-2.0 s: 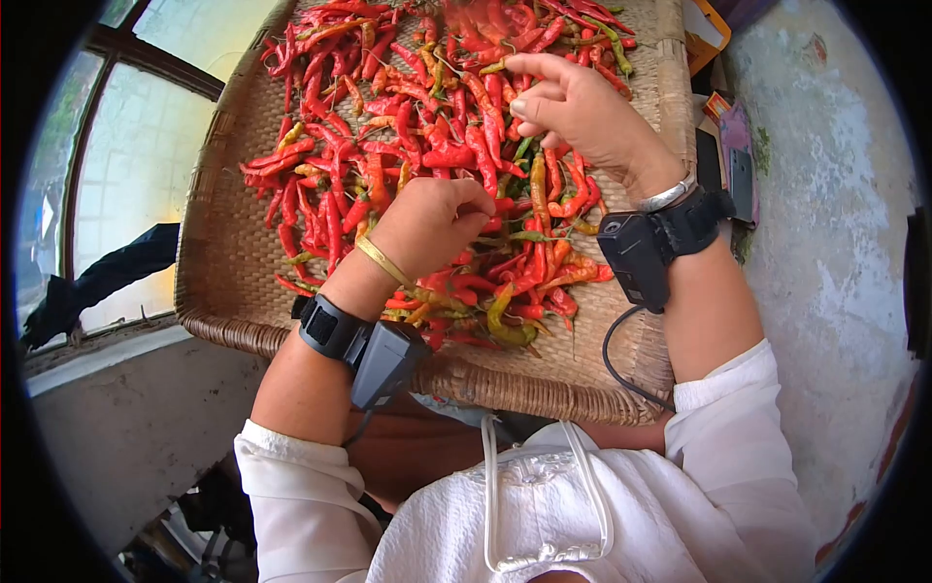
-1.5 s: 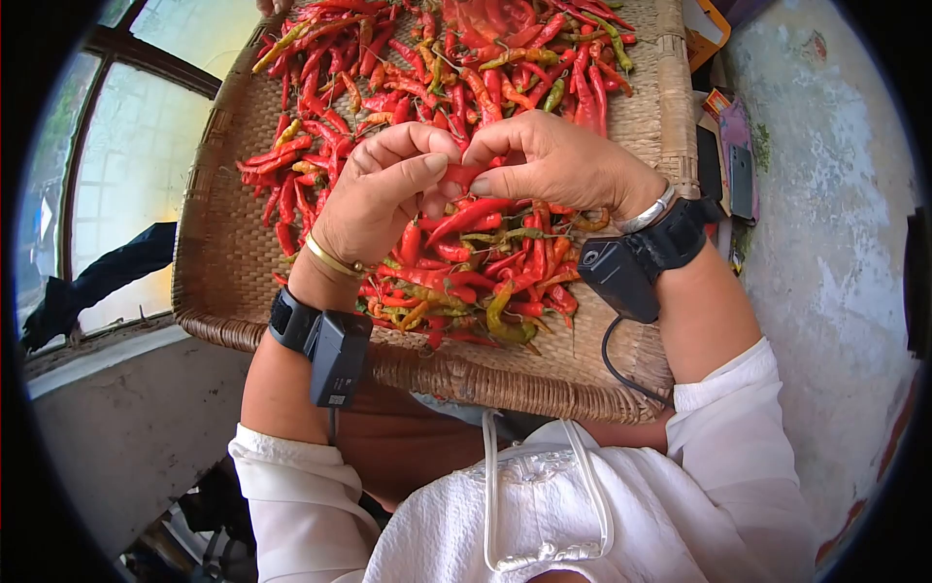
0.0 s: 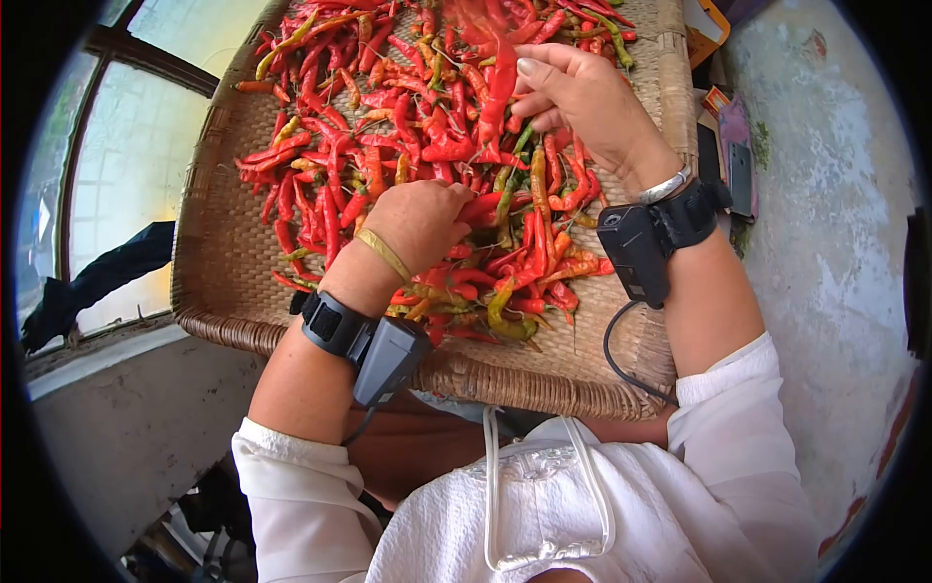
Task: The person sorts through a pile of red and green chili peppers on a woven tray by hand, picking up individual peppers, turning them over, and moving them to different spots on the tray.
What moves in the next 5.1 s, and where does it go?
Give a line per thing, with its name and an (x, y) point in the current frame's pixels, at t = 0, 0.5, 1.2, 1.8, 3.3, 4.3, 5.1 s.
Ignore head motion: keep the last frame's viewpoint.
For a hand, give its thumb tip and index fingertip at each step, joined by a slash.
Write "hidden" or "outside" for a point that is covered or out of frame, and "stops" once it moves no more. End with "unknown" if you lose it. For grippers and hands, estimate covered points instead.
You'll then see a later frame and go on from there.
plump red chili pepper: (498, 93) (478, 80) stops
tapered red chili pepper: (486, 206) (480, 214) (481, 160) (483, 118) (493, 122) (493, 122) hidden
slim red chili pepper: hidden hidden hidden hidden (491, 176) (469, 40) (444, 47)
long curved red chili pepper: hidden hidden hidden hidden hidden (469, 151) (483, 198)
left hand: (457, 228)/(459, 199) (466, 235)/(460, 214) (473, 191)/(455, 190) (445, 229)/(428, 211) (451, 213)/(449, 199) (428, 95)/(420, 57) (433, 191)/(432, 171)
right hand: (504, 88)/(501, 104) (501, 110)/(499, 115) (478, 131)/(469, 125) (518, 93)/(504, 83) (522, 168)/(523, 154) (527, 83)/(517, 93) (495, 151)/(497, 146)

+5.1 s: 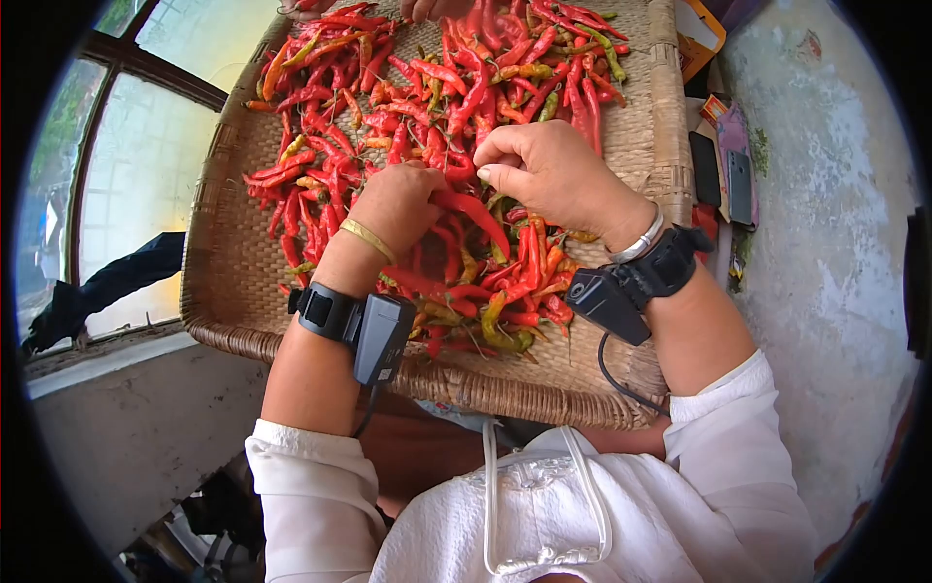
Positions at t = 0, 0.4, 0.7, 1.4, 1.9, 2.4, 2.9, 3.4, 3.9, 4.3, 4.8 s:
long curved red chili pepper: (478, 214) (520, 227) (502, 201) (530, 131) (490, 62) stops
yellow-green chili pepper: hidden (459, 255) (459, 255) (459, 255) (465, 225) (458, 193) (452, 84) (440, 119) stops
small curved red chili pepper: hidden hidden hidden hidden hidden hidden hidden (458, 198) (453, 185) (448, 179) (453, 184)
left hand: (431, 208)/(430, 189) (480, 220)/(482, 197) (478, 208)/(474, 190) (451, 219)/(447, 212) (451, 185)/(449, 177) (458, 181)/(456, 174) (464, 218)/(463, 202) (448, 174)/(449, 169) (461, 190)/(464, 178) (436, 180)/(450, 137) (453, 195)/(469, 149)
right hand: (484, 171)/(488, 165) (477, 190)/(478, 177) (481, 182)/(477, 172) (502, 120)/(485, 102) (471, 207)/(467, 191) (480, 210)/(488, 206) (537, 64)/(516, 57) (463, 220)/(460, 201) (479, 241)/(480, 225) (453, 199)/(462, 191) (459, 201)/(465, 196)

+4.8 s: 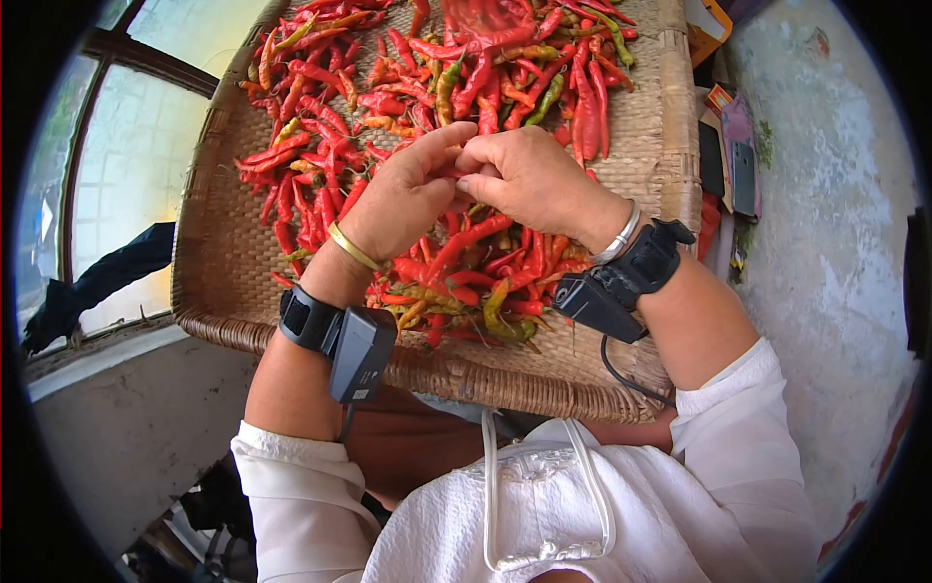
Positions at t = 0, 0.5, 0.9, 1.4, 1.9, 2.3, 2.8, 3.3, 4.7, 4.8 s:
small curved red chili pepper: (456, 166) (455, 165) (465, 106) (417, 96) (417, 96) (417, 96) hidden hidden hidden hidden
left hand: (455, 178)/(473, 129) (464, 169)/(474, 147) (441, 163)/(433, 121) (453, 195)/(463, 154) (457, 223)/(459, 207) (444, 228)/(448, 213) (456, 223)/(457, 204) (456, 320)/(445, 308) (500, 350)/(494, 344) (487, 337)/(483, 333)
right hand: (462, 184)/(469, 179) (466, 160)/(474, 161) (504, 88)/(491, 89) (506, 92)/(493, 96) (500, 184)/(491, 163) (503, 223)/(500, 208) (532, 278)/(524, 264) (573, 290)/(583, 296) (526, 361)/(526, 339) (527, 362)/(530, 344)

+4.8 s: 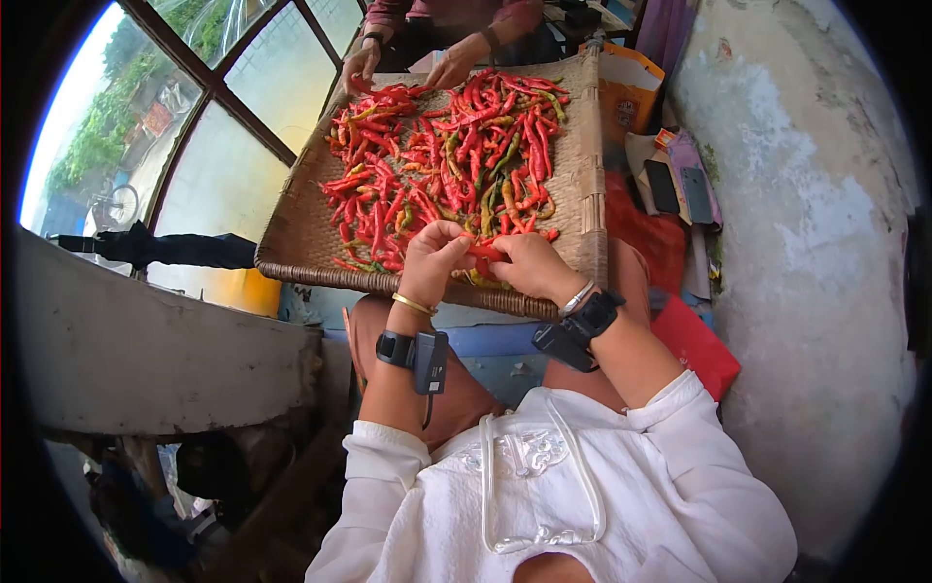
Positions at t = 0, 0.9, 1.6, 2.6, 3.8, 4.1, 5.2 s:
left hand: (462, 235)/(459, 233) (441, 193)/(438, 193) (468, 206)/(471, 198) (431, 165)/(421, 155) (478, 243)/(479, 238) (439, 215)/(442, 218) (488, 265)/(486, 252)
right hand: (492, 268)/(494, 262) (507, 275)/(493, 253) (508, 256)/(512, 251) (511, 264)/(502, 234) (485, 246)/(478, 228) (495, 258)/(495, 245) (485, 250)/(482, 246)

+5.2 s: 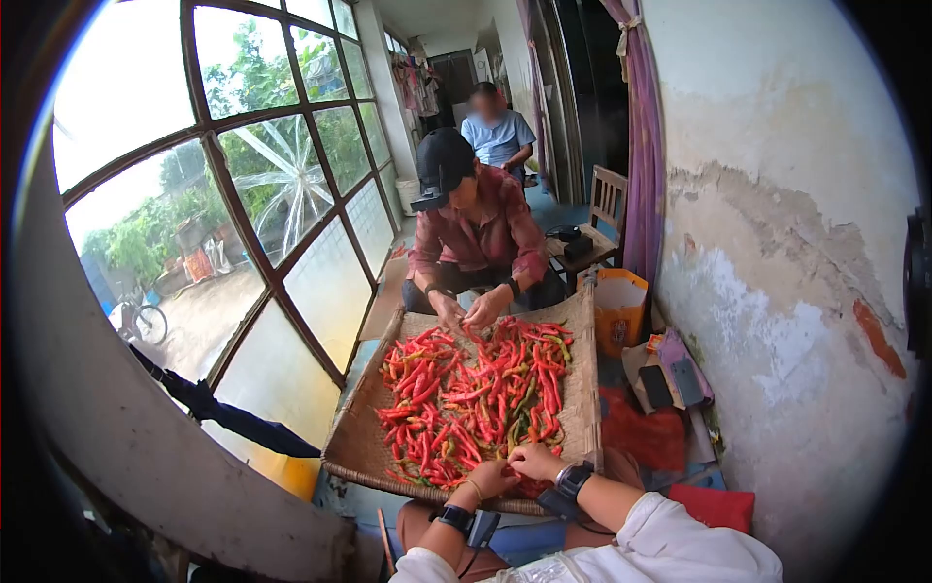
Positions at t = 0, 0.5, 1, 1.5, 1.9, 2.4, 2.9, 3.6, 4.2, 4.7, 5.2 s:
left hand: (516, 478)/(514, 469) (513, 470)/(509, 454) (516, 471)/(514, 468) (472, 388)/(471, 388) (502, 476)/(507, 470) (493, 452)/(493, 454) (484, 452)/(483, 449) (485, 452)/(483, 446) (497, 466)/(494, 458) (310, 480)/(343, 437) (350, 486)/(380, 430)
right hand: (513, 468)/(510, 465) (512, 466)/(509, 461) (511, 445)/(503, 450) (524, 489)/(518, 480) (535, 494)/(527, 488) (512, 466)/(513, 462) (508, 423)/(509, 404) (508, 467)/(515, 467) (529, 473)/(525, 463) (525, 466)/(524, 463) (524, 464)/(524, 462)

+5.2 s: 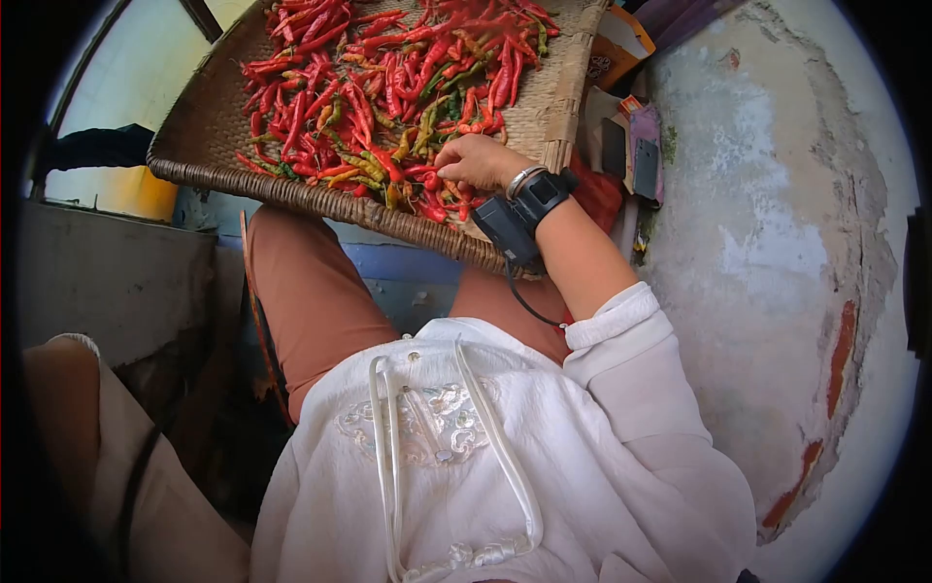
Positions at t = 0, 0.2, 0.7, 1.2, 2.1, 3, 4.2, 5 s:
straight red chili pepper: hidden (451, 184) (469, 180) hidden hidden hidden hidden hidden
small green chili pepper: hidden hidden hidden hidden hidden (371, 36) (414, 58) hidden
right hand: (441, 170)/(440, 165) (431, 179)/(430, 175) (460, 149)/(458, 138) (501, 109)/(492, 112) (473, 174)/(468, 165) (480, 134)/(467, 120) (427, 86)/(433, 93) (441, 107)/(446, 116)

